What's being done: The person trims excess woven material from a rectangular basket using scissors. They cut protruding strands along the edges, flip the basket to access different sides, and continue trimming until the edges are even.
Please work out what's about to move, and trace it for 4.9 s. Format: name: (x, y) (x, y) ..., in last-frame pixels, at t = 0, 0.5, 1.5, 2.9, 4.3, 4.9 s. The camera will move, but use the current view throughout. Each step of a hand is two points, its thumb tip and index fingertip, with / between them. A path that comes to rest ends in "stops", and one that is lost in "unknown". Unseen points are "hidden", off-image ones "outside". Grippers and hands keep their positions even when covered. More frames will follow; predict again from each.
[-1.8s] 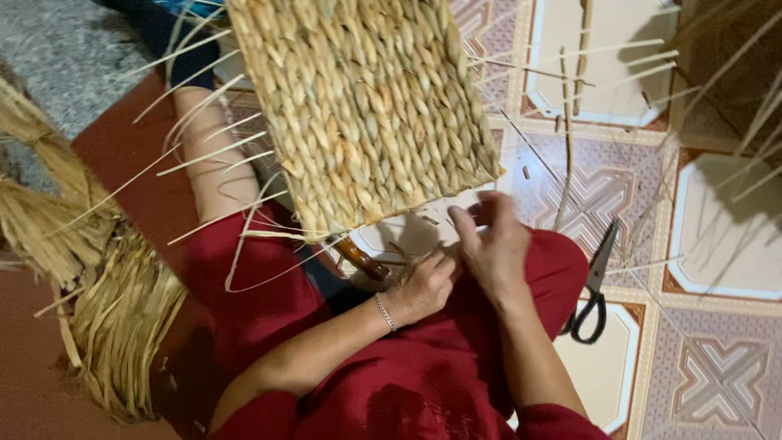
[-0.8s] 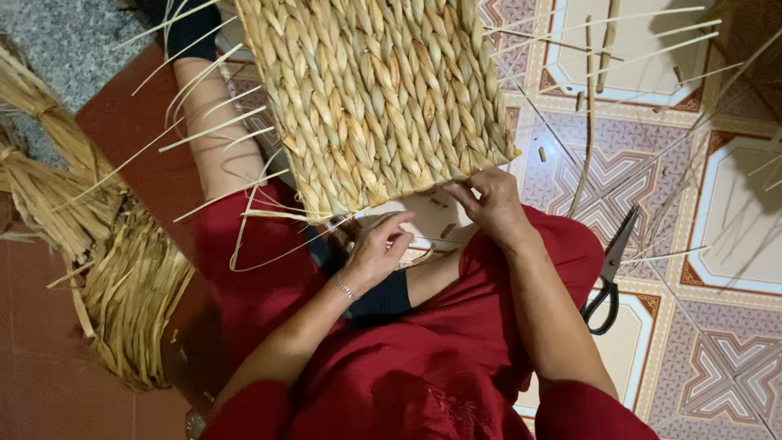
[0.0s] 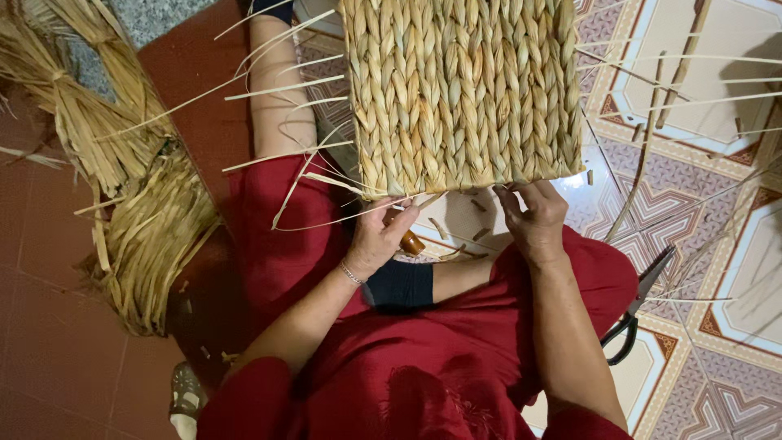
rectangular woven basket: (462, 90) (463, 91) (443, 80) stops
left hand: (413, 213)/(411, 207) (418, 211)/(420, 210) (434, 249)/(435, 239) (391, 230)/(385, 224) (403, 201)/(411, 193) (369, 193)/(363, 187)
right hand: (500, 188)/(510, 185) (497, 209)/(535, 193) (455, 203)/(468, 190) (446, 205)/(450, 198) (410, 204)/(413, 190) (416, 191)/(407, 185)

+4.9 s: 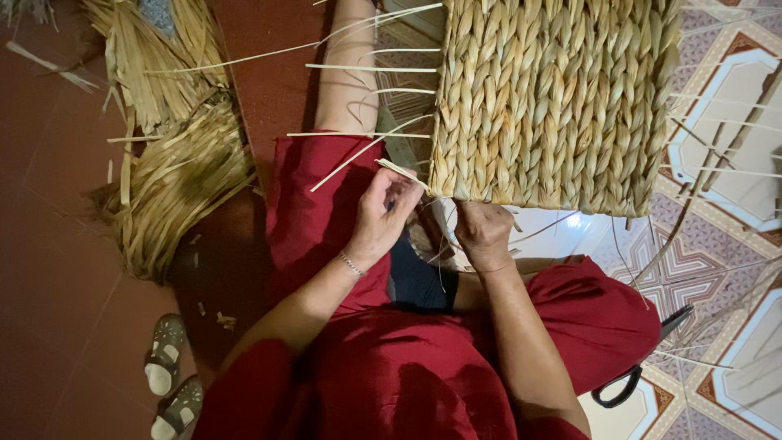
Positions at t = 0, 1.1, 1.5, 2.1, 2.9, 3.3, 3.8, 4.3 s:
rectangular woven basket: (553, 98) (553, 98) (553, 98) (557, 72) (548, 47) stops
black-handled scissors: (650, 345) (660, 337) (663, 340) (747, 376) (516, 180) (515, 183) (475, 176) (493, 173)
left hand: (419, 189)/(413, 181) (400, 167)/(408, 168) (423, 116)/(417, 115) (446, 125)/(447, 127) (432, 103)/(446, 109) (434, 104)/(449, 111) stops
right hand: (461, 197)/(456, 190) (606, 360)/(625, 368) (597, 364)/(633, 377) (696, 361)/(743, 363) (544, 228)/(527, 183) (563, 226)/(526, 190) (497, 235)/(469, 192) (530, 220)/(495, 176)

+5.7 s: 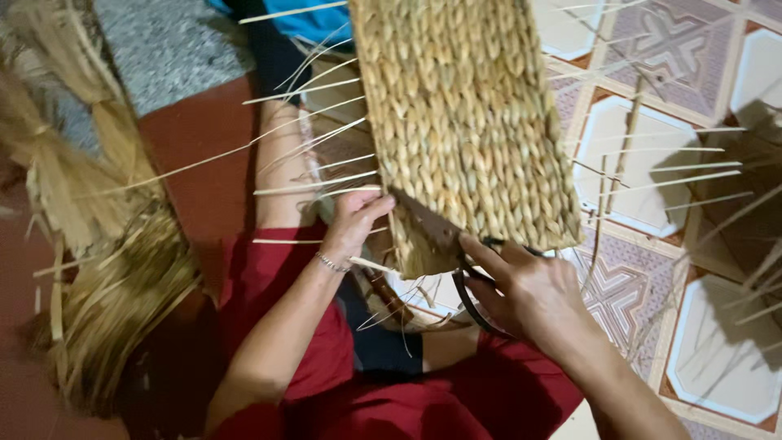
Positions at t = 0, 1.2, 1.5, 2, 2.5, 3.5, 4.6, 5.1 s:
rectangular woven basket: (462, 122) (492, 147) (497, 150) (495, 158) (492, 155) (511, 123) (502, 143) (480, 166)
black-handled scissors: (457, 242) (626, 288) (586, 280) (565, 267) (536, 254) (621, 234) (676, 189) (649, 268)
left hand: (392, 200)/(395, 197) (429, 265)/(419, 263) (417, 265)/(402, 270) (416, 152)/(451, 126) (416, 145)/(451, 129) outside/(400, 8) (378, 97)/(384, 84) (492, 200)/(497, 196)
right hand: (485, 278)/(464, 234) (612, 316)/(647, 290) (569, 306)/(595, 283) (556, 304)/(587, 269) (528, 284)/(551, 245) (592, 252)/(627, 232) (664, 198)/(676, 177) (632, 287)/(657, 260)

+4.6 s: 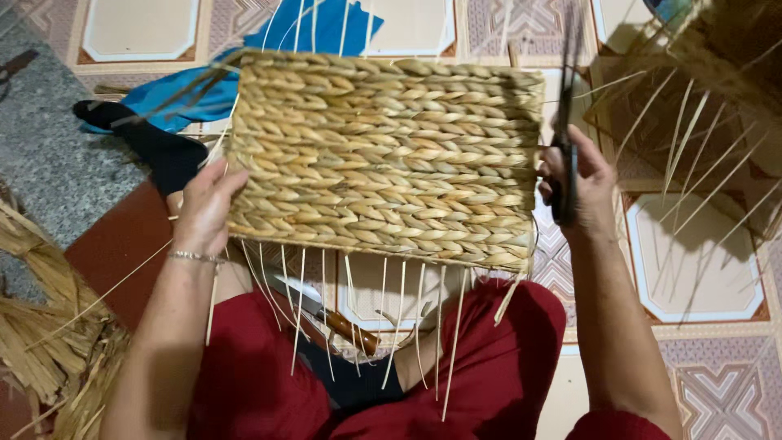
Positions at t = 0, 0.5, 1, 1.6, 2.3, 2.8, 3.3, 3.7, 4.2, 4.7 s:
rectangular woven basket: (385, 159) (381, 185) (381, 185) (391, 185) (397, 191) stops
black-handled scissors: (563, 137) (585, 215) (580, 256) (547, 235) (545, 232) (585, 244) (546, 270) (559, 269) (577, 280) (547, 284)
left hand: (247, 171)/(254, 153) (383, 223)/(388, 216) (465, 185)/(466, 193) (469, 190)/(466, 186) (474, 192)/(465, 189) (341, 180)/(364, 163) (437, 252)/(434, 248) (433, 219)/(435, 224) (345, 198)/(349, 214) (364, 309)/(349, 301)
right hand: (552, 153)/(563, 123) (564, 247)/(585, 208) (562, 303)/(581, 257) (552, 266)/(537, 231) (529, 278)/(537, 225) (582, 286)/(590, 242) (557, 320)/(567, 269) (559, 316)/(576, 273) (578, 324)/(598, 280) (558, 324)/(577, 281)

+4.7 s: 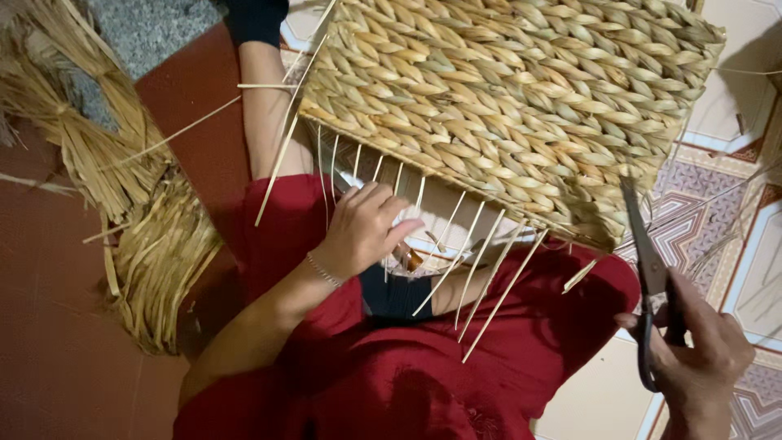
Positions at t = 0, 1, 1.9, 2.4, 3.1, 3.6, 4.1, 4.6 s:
rectangular woven basket: (507, 104) (507, 104) (495, 65) (459, 69) (467, 41) (460, 81) (460, 81) (461, 45)
black-handled scissors: (651, 271) (672, 328) (609, 339) (538, 352) stops
left hand: (414, 226)/(400, 212) (363, 215)/(365, 210) (353, 185)/(356, 182) (354, 169)/(361, 162) (354, 174)/(359, 174) (386, 183)/(378, 190) (386, 162)/(385, 164) (375, 166)/(383, 162)
right hand: (625, 312)/(676, 277) (651, 343)/(672, 348) (468, 148)/(455, 122) (384, 139)/(368, 98) (345, 123)/(340, 85) (393, 225)/(400, 213) (382, 214)/(386, 211) (356, 147)/(343, 91)

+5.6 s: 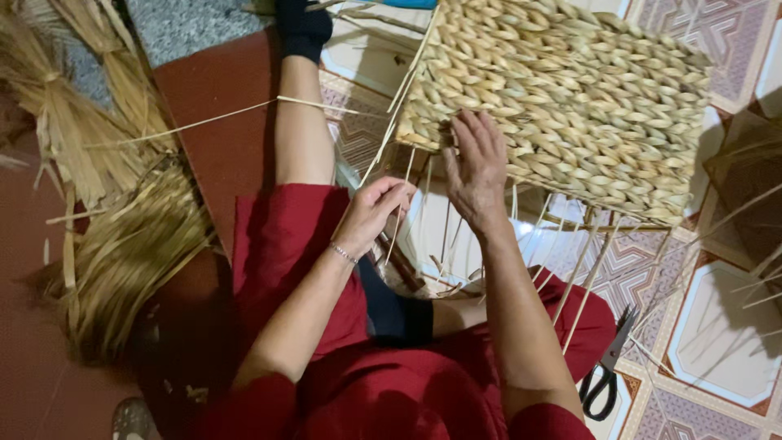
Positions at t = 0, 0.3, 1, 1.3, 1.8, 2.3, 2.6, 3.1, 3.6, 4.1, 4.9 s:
rectangular woven basket: (556, 104) (558, 108) (550, 123) (555, 120) (557, 116) (549, 130) (552, 131) (561, 106) (565, 111) (565, 111) (544, 146)
left hand: (404, 189)/(414, 192) (413, 192)/(416, 194) (403, 220)/(395, 196) (440, 216)/(439, 212) (442, 212)/(432, 221) (428, 225)/(427, 208) (457, 211)/(454, 204) (456, 219)/(452, 221) (452, 230)/(450, 228) (477, 189)/(487, 155) (461, 170)/(484, 144)
right hand: (447, 149)/(457, 118) (429, 152)/(457, 117) (465, 166)/(474, 133) (470, 176)/(477, 146) (465, 166)/(476, 146) (516, 171)/(522, 154) (488, 178)/(497, 151) (480, 164)/(491, 153) (497, 168)/(503, 154) (567, 250)/(556, 245) (467, 207)/(471, 214)

